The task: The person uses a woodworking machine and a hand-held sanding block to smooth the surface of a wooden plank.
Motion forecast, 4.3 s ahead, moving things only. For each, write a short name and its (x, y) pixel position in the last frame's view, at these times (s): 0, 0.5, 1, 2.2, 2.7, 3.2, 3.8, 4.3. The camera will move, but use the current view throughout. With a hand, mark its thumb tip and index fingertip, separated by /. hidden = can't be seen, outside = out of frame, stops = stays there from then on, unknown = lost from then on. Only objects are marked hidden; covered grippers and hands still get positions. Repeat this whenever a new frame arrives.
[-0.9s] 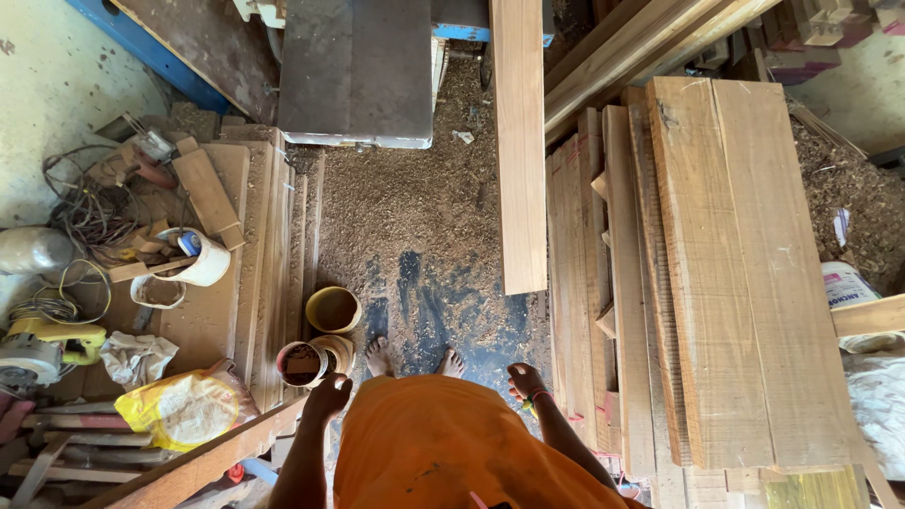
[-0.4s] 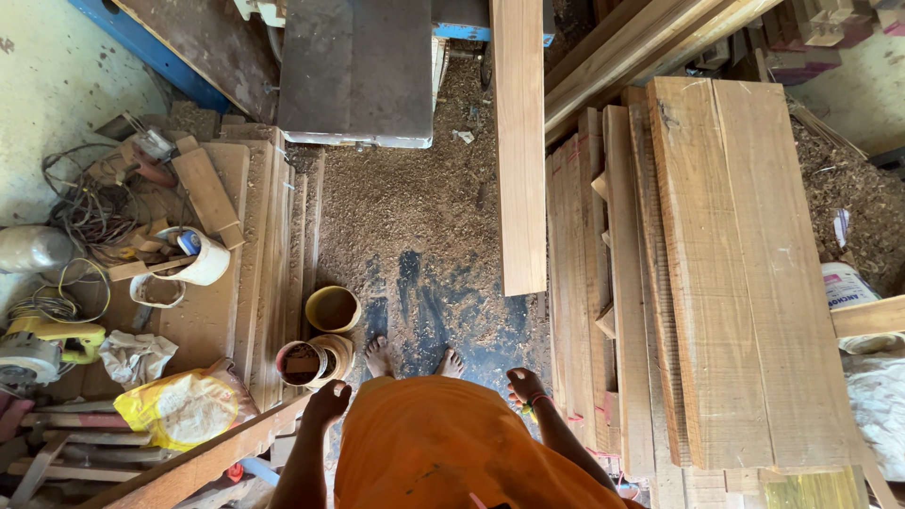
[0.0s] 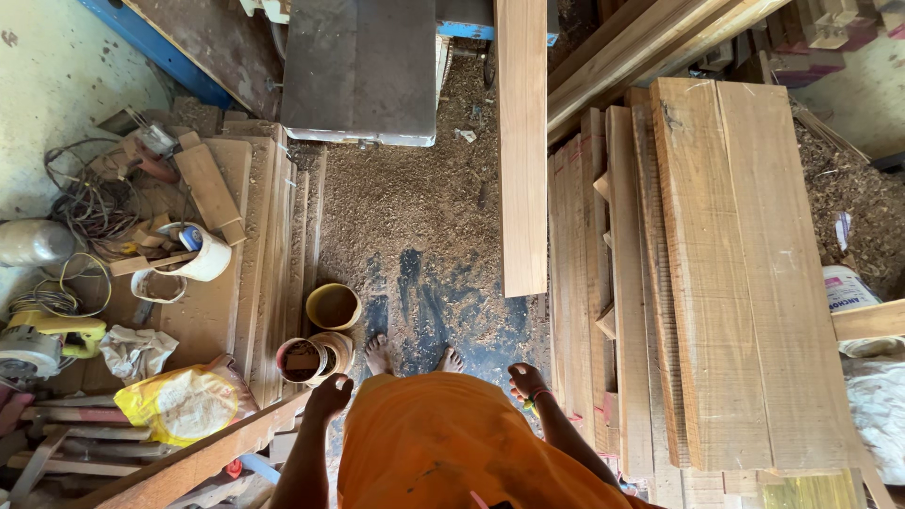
long light-brown wooden plank: (523, 148) (523, 148) (523, 148) (342, 192) (348, 253) (348, 288) (346, 394) (344, 507)
left hand: (356, 376)/(350, 373) (358, 374)/(351, 372) (362, 375)/(355, 372) (351, 297)/(335, 274) (350, 366)/(339, 326) (341, 454)/(331, 399) outside outside
right hand: (504, 363)/(505, 362) (505, 361)/(504, 362) (505, 361)/(504, 361) (433, 323)/(428, 315) (395, 359)/(394, 347) (341, 410)/(359, 371) outside/(349, 505) outside

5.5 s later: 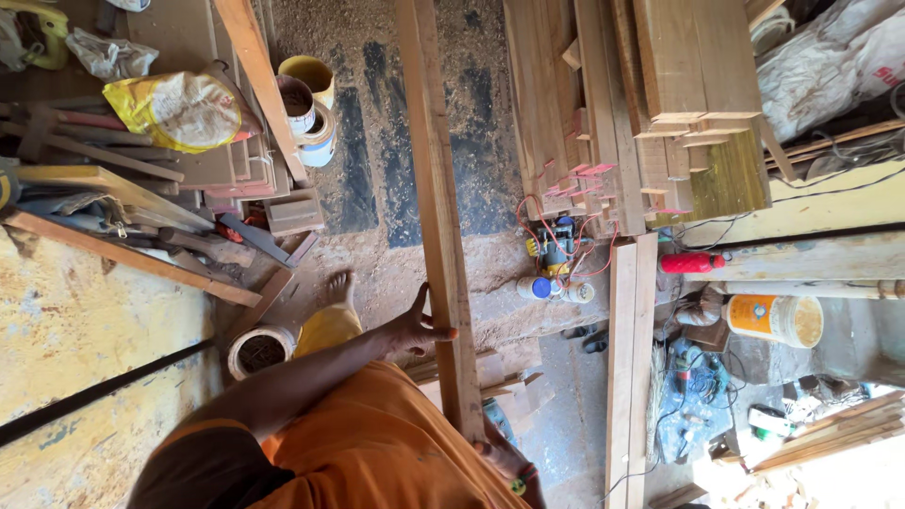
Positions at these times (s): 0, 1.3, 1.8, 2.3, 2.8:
long light-brown wooden plank: (438, 226) outside hidden hidden hidden
left hand: (454, 332)/(422, 281) (345, 90)/(346, 107) (394, 18)/(380, 27) outside outside
right hand: (478, 435)/(461, 404) (461, 93)/(469, 106) (527, 76)/(524, 88) (487, 17)/(486, 31) outside

